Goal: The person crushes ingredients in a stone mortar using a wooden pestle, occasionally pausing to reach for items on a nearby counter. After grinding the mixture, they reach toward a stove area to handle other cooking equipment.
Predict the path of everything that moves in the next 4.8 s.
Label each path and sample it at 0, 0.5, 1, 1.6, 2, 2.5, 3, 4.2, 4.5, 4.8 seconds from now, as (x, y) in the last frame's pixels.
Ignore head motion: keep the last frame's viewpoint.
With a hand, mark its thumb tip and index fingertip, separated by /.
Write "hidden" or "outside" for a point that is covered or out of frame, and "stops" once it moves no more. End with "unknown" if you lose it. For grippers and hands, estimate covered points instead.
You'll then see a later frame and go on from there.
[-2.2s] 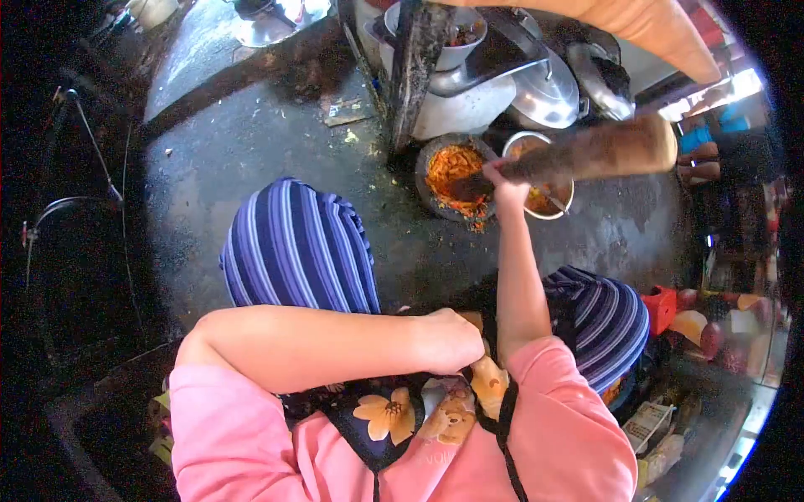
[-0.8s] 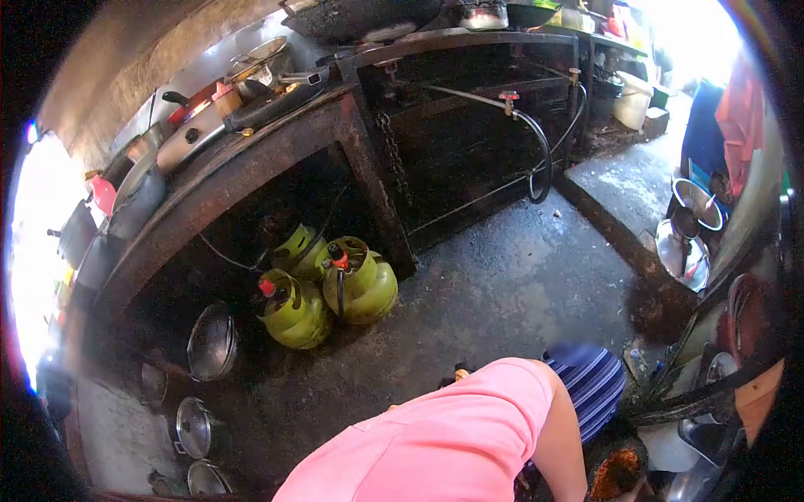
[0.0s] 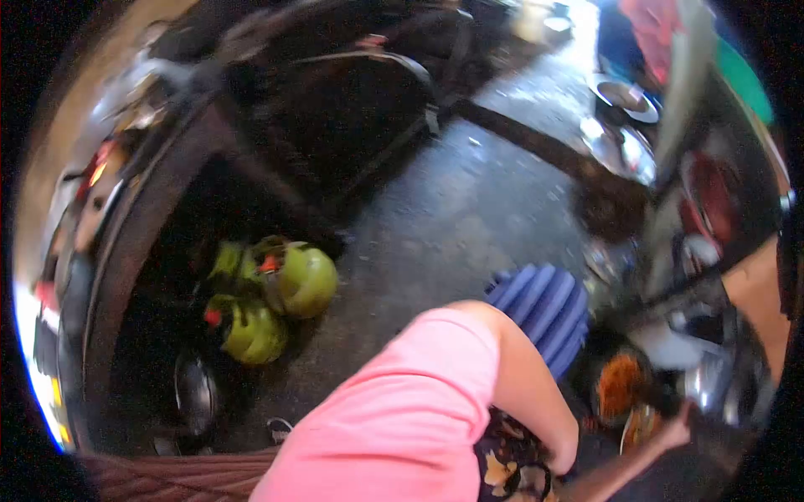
long wooden pestle: (706, 433) (700, 430) (696, 434) (691, 424) hidden hidden hidden (716, 418) (698, 423) (692, 432)
right hand: (686, 400)/(686, 404) (679, 393)/(686, 398) (676, 403)/(685, 408) (654, 390)/(662, 392) (641, 349)/(654, 353) (629, 341)/(643, 348) (637, 366)/(647, 374) (690, 384)/(691, 393) (667, 387)/(677, 394) (675, 390)/(684, 397)

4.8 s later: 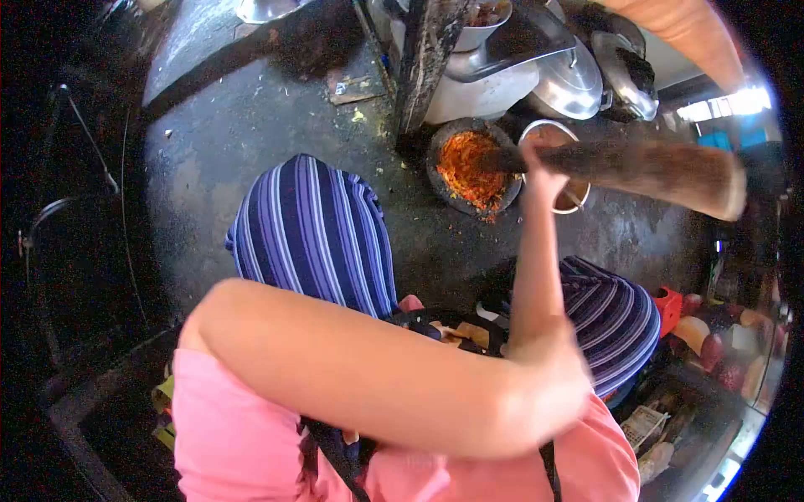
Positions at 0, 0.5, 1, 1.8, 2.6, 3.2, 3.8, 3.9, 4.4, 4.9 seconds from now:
long wooden pestle: (609, 164) (596, 180) (590, 173) (603, 138) (641, 142) (625, 180) (591, 195) (619, 187) (625, 181) (632, 165)
left hand: (526, 401)/(526, 391) (418, 457)/(424, 438) (430, 428)/(434, 414) (511, 450)/(515, 437) (484, 377)/(478, 371) (483, 372)/(478, 366) (485, 375)/(478, 369) stops
right hand: (534, 137)/(556, 134) (513, 148)/(532, 144) (513, 152)/(532, 149) (535, 141)/(548, 140) (547, 125)/(564, 124) (550, 147)/(568, 145) (532, 161)/(549, 156) (565, 155)/(575, 157) (567, 152)/(579, 153) (556, 143)/(576, 141)

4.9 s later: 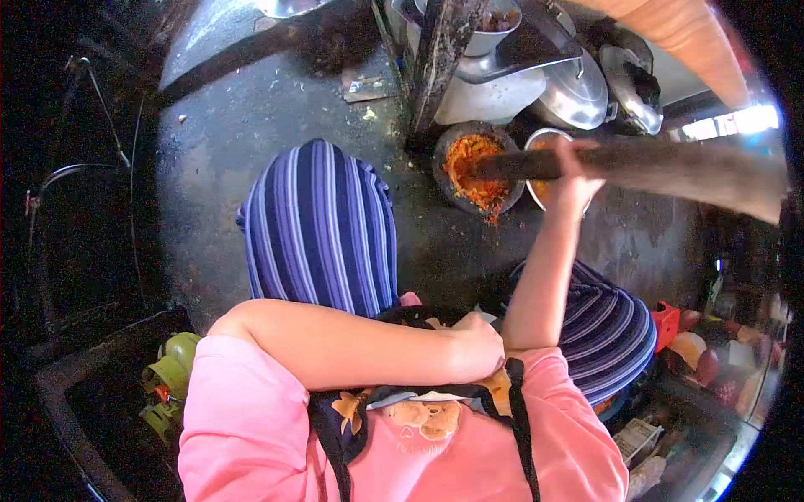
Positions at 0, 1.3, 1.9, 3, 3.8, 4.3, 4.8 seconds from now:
long wooden pestle: (628, 163) (584, 164) (612, 159) (642, 157) (640, 164) (637, 161) (641, 170)
left hand: (480, 365)/(472, 363) (467, 362)/(465, 359) (524, 438)/(527, 405) (384, 450)/(377, 425) (466, 364)/(460, 360) stops
right hand: (556, 141)/(576, 140) (502, 159)/(516, 157) (525, 141)/(545, 134) (552, 145)/(569, 140) (555, 137)/(571, 135) (571, 133)/(581, 133) (595, 141)/(604, 143)

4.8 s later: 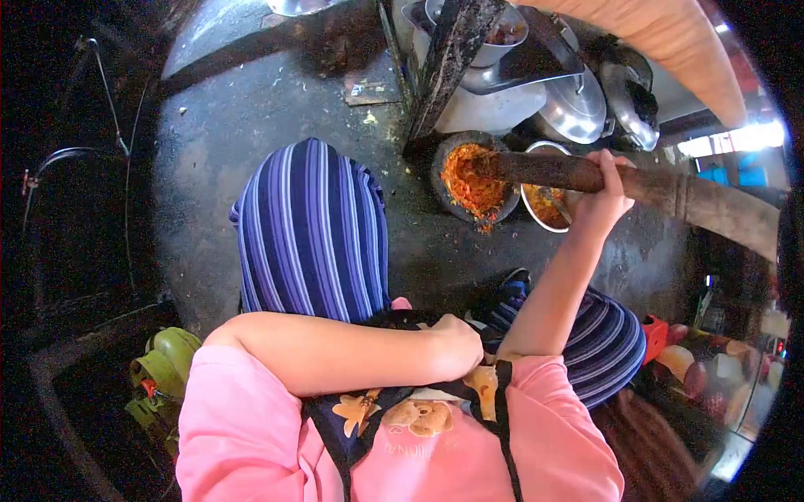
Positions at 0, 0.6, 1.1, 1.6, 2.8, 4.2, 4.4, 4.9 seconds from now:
long wooden pestle: (637, 186) (606, 175) (589, 172) (587, 169) (628, 178) (618, 171) (609, 158) (587, 178)
right hand: (594, 156)/(602, 158) (544, 162)/(561, 156) (531, 163)/(546, 160) (522, 163)/(536, 159) (570, 149)/(581, 152) (555, 152)/(570, 151) (530, 159)/(548, 153) (515, 159)/(531, 158)

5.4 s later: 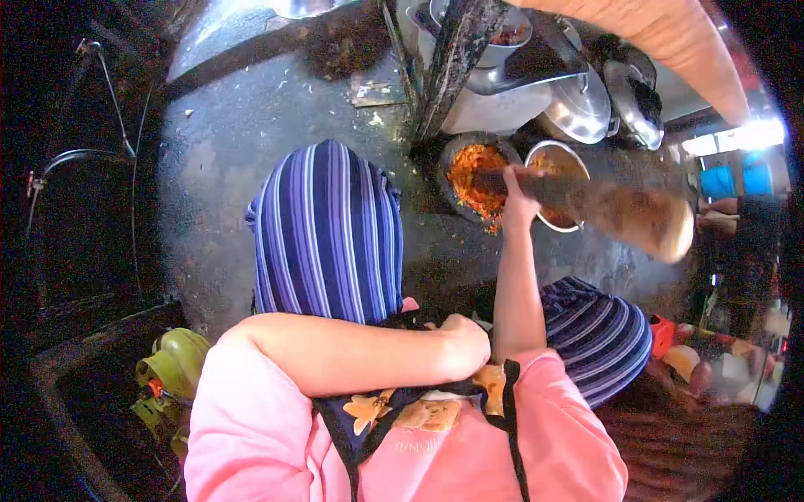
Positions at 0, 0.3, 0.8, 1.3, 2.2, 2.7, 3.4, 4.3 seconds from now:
long wooden pestle: (584, 201) (639, 180) (635, 187) (633, 184) (625, 167) (623, 181) (615, 207) (604, 206)
left hand: (460, 365)/(456, 361) (460, 362)/(457, 360) (459, 364)/(460, 361) (462, 365)/(462, 362) (517, 467)/(520, 449) (569, 456)/(592, 429) (349, 184)/(334, 152) (350, 176)/(325, 168)
right hand: (512, 166)/(540, 157) (571, 147)/(583, 147) (573, 155)/(585, 157) (577, 159)/(587, 159) (561, 154)/(573, 155) (540, 158)/(554, 159) (550, 172)/(563, 172) (549, 172)/(563, 174)

